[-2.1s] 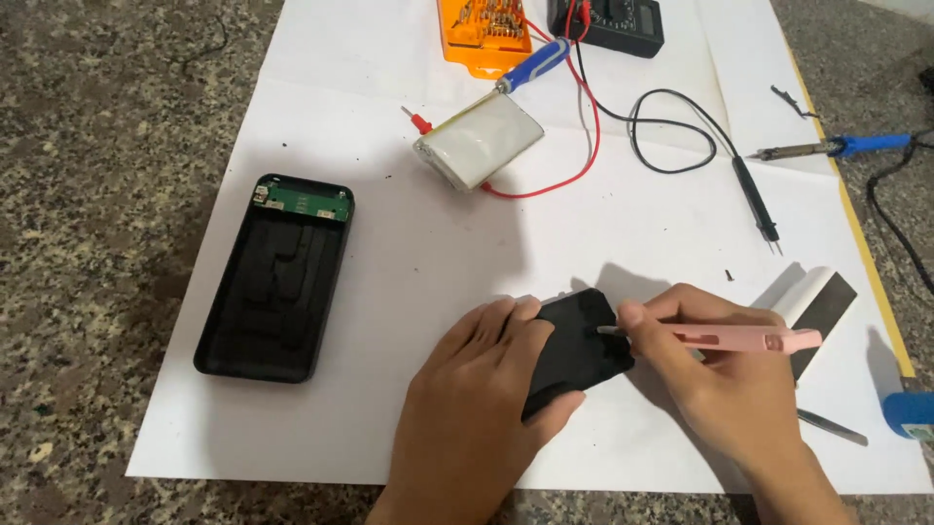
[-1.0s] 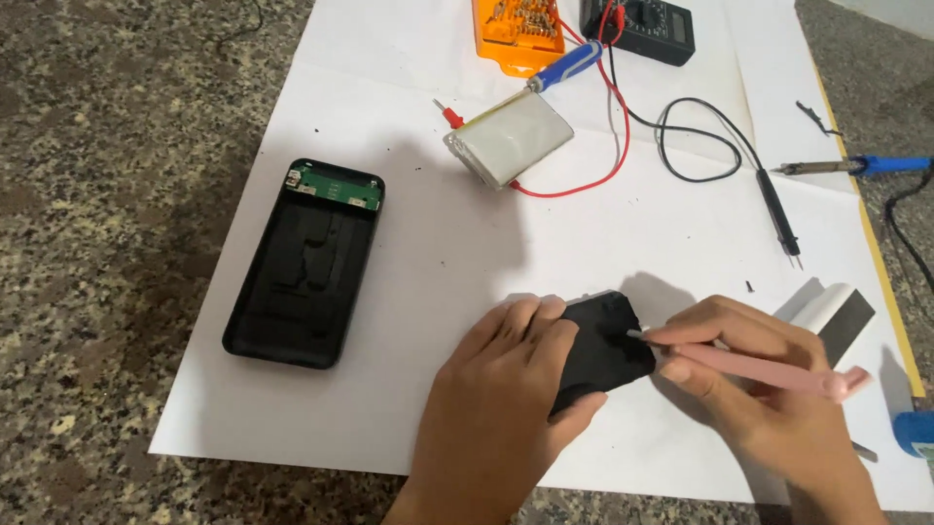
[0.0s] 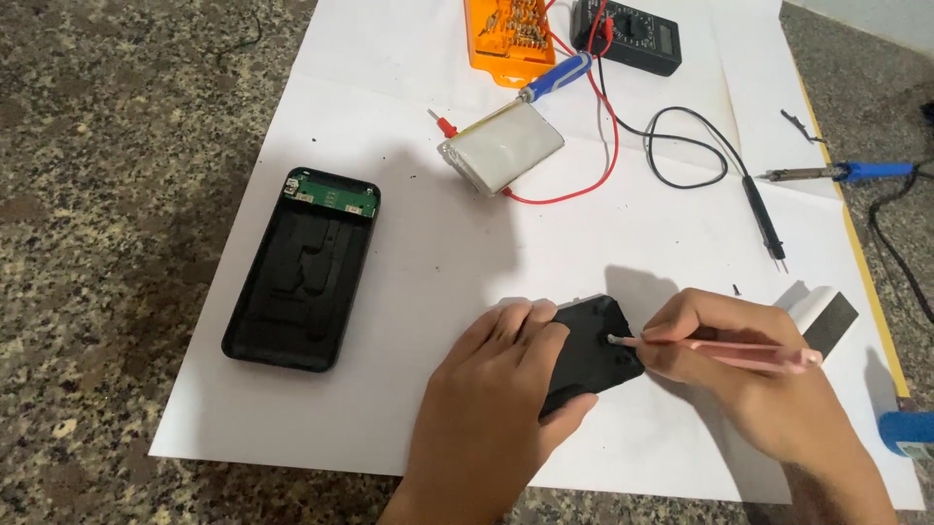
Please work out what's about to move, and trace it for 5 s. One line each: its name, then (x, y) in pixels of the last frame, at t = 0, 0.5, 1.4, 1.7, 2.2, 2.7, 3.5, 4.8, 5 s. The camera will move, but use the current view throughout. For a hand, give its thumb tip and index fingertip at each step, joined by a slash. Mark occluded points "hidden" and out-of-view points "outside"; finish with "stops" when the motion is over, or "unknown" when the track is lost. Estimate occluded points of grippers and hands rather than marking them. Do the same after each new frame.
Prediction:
pink cleaning pen tool: (722, 353) (679, 321) (809, 350) (708, 345) (708, 348) (708, 336) (710, 325) (702, 309) (699, 309)
right hand: (648, 354)/(664, 369) (628, 339)/(661, 354) (707, 339)/(707, 339) (638, 332)/(648, 346) (641, 330)/(649, 354) (638, 321)/(650, 345) (645, 319)/(653, 335) (649, 324)/(641, 319) (645, 339)/(658, 350)

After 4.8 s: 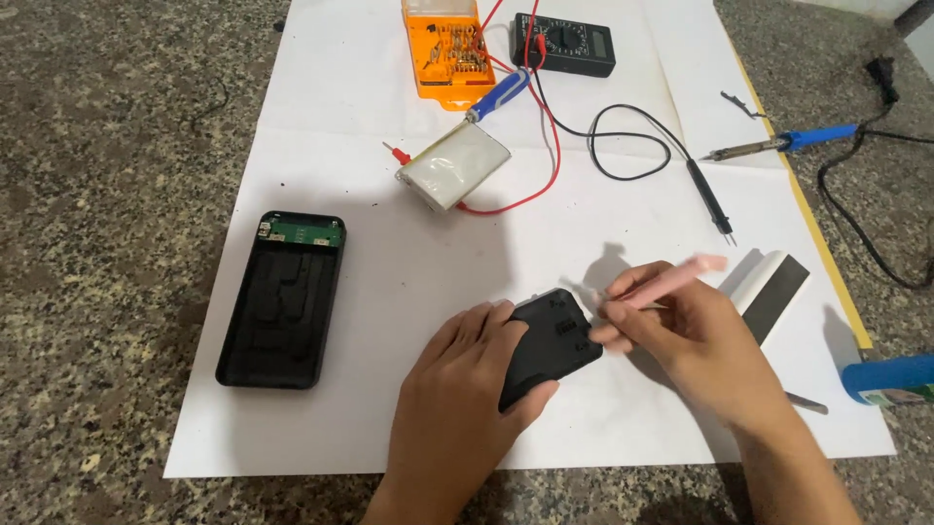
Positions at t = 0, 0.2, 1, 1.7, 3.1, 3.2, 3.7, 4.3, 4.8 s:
black plastic power bank cover: (528, 354) (529, 354) (528, 348) (533, 350) (541, 358) (535, 359) (515, 366) stops
pink cleaning pen tool: (657, 287) (650, 288) (649, 309) (630, 337) (591, 351) (586, 352) (560, 344) (551, 371) (547, 342)
left hand: (546, 388)/(518, 334) (550, 392)/(519, 338) (551, 385)/(517, 327) (555, 388)/(517, 332) (541, 427)/(511, 294) (535, 418)/(499, 296) (495, 418)/(469, 333) (492, 418)/(474, 328) (492, 416)/(475, 328)
right hand: (611, 308)/(604, 304) (606, 322)/(619, 331) (612, 351)/(633, 365) (611, 370)/(621, 379) (561, 355)/(549, 339) (552, 352)/(548, 344) (527, 353)/(521, 351) (512, 395)/(515, 394) (512, 350)/(514, 351)

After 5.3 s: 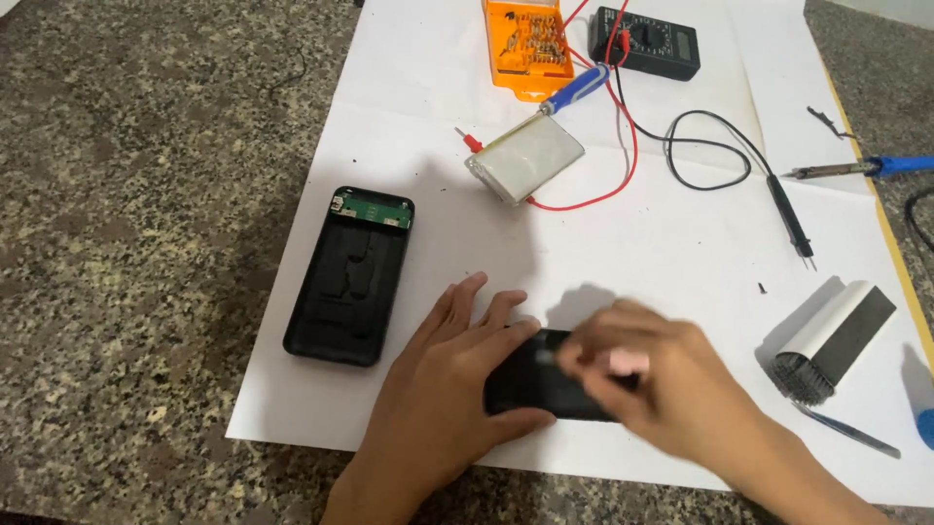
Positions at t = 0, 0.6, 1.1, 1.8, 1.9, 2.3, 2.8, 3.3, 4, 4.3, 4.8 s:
pink cleaning pen tool: (610, 360) (594, 351) (584, 339) (567, 377) (566, 345) (558, 391) (572, 368) (597, 372) (608, 352) (615, 348) (622, 358)
right hand: (566, 374)/(571, 383) (559, 350)/(594, 378) (562, 343)/(558, 359) (535, 379)/(556, 402) (541, 343)/(548, 362) (529, 402)/(541, 414) (547, 388)/(565, 405) (580, 384)/(589, 414) (579, 364)/(605, 394) (589, 352)/(597, 377) (594, 370)/(607, 397)

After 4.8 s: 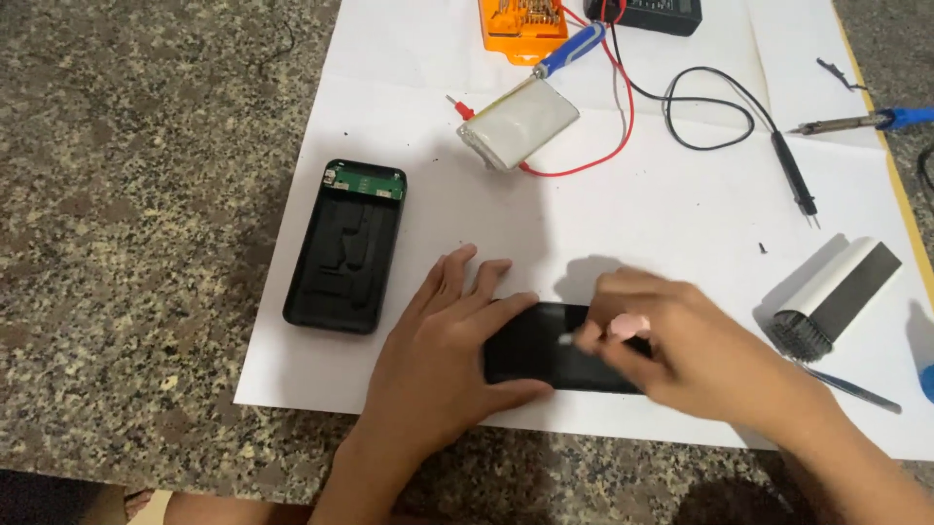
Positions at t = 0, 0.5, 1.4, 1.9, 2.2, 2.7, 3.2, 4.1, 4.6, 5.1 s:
pink cleaning pen tool: (617, 330) (615, 339) (589, 341) (573, 338) (615, 315) (607, 327) (633, 302) (735, 236) (642, 334) (683, 350)
left hand: (544, 394)/(532, 303) (545, 394)/(530, 304) (546, 396)/(533, 305) (548, 398)/(534, 307) (569, 427)/(538, 290) (537, 363)/(529, 362) (543, 363)/(528, 370) (555, 374)/(518, 280) (623, 327)/(621, 314) (690, 332)/(680, 347)
right hand: (589, 342)/(603, 368) (590, 353)/(619, 378) (564, 359)/(589, 382) (549, 349)/(583, 367) (571, 351)/(605, 359) (557, 370)/(584, 396) (584, 331)/(589, 329) (687, 255)/(676, 276) (621, 353)/(596, 340) (691, 373)/(640, 347)

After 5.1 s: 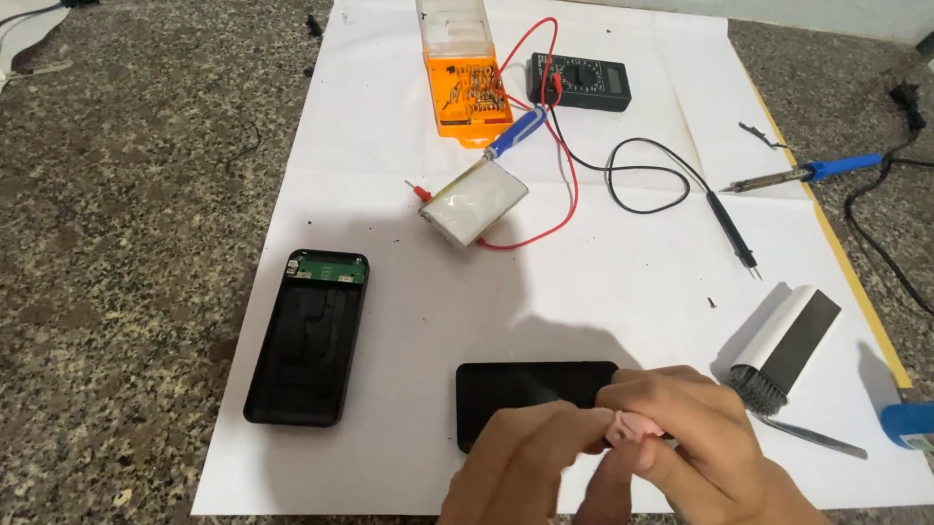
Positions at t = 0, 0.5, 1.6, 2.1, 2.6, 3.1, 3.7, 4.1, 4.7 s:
pink cleaning pen tool: (628, 427) (616, 420) (608, 444) (595, 394) (634, 433) (619, 425) (657, 390) (652, 361) (602, 377)
left hand: (626, 414)/(620, 428) (631, 436)/(621, 410) (600, 422)/(608, 434) (596, 391)/(593, 403) (639, 444)/(608, 448) (630, 430)/(587, 445) (572, 434)/(560, 417) (569, 437)/(580, 432) (515, 439)/(479, 369)
right hand: (637, 450)/(597, 419) (610, 413)/(573, 450) (652, 408)/(621, 430) (623, 355)/(642, 407) (664, 390)/(657, 441) (670, 372)/(636, 430) (778, 311)/(724, 385) (797, 390)/(636, 396) (560, 400)/(552, 387)

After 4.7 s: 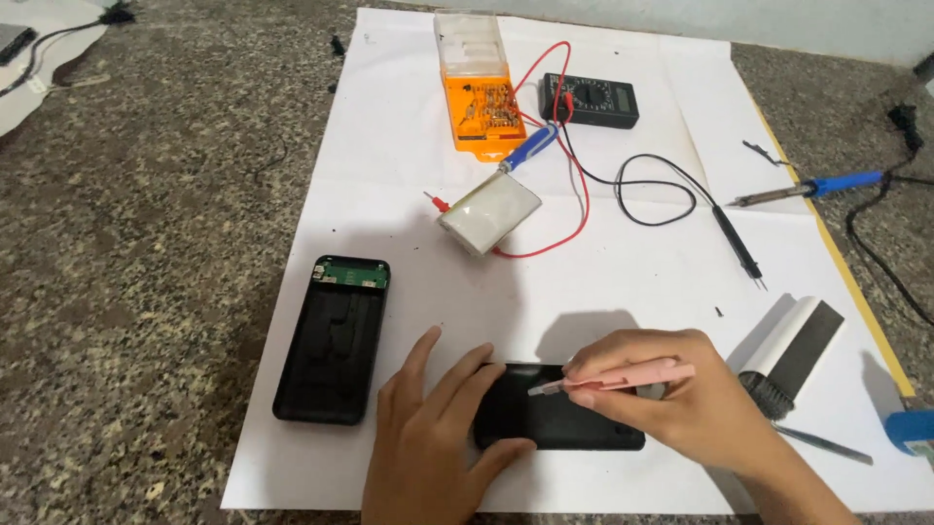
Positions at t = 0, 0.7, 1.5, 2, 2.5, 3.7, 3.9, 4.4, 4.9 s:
pink cleaning pen tool: (619, 378) (616, 417) (612, 400) (604, 417) (591, 396) (571, 390) (565, 417) (576, 427) (586, 418)
left hand: (532, 437)/(498, 369) (534, 433)/(502, 379) (533, 440)/(508, 386) (534, 441)/(512, 387) (535, 445)/(496, 363) (535, 448)/(495, 354) stops
right hand: (578, 399)/(570, 387) (572, 408)/(551, 410) (557, 397)/(582, 409) (560, 410)/(575, 431) (561, 397)/(569, 422) (540, 386)/(564, 401) (525, 425)/(559, 436) (531, 441)/(565, 449) (571, 419)/(570, 445)

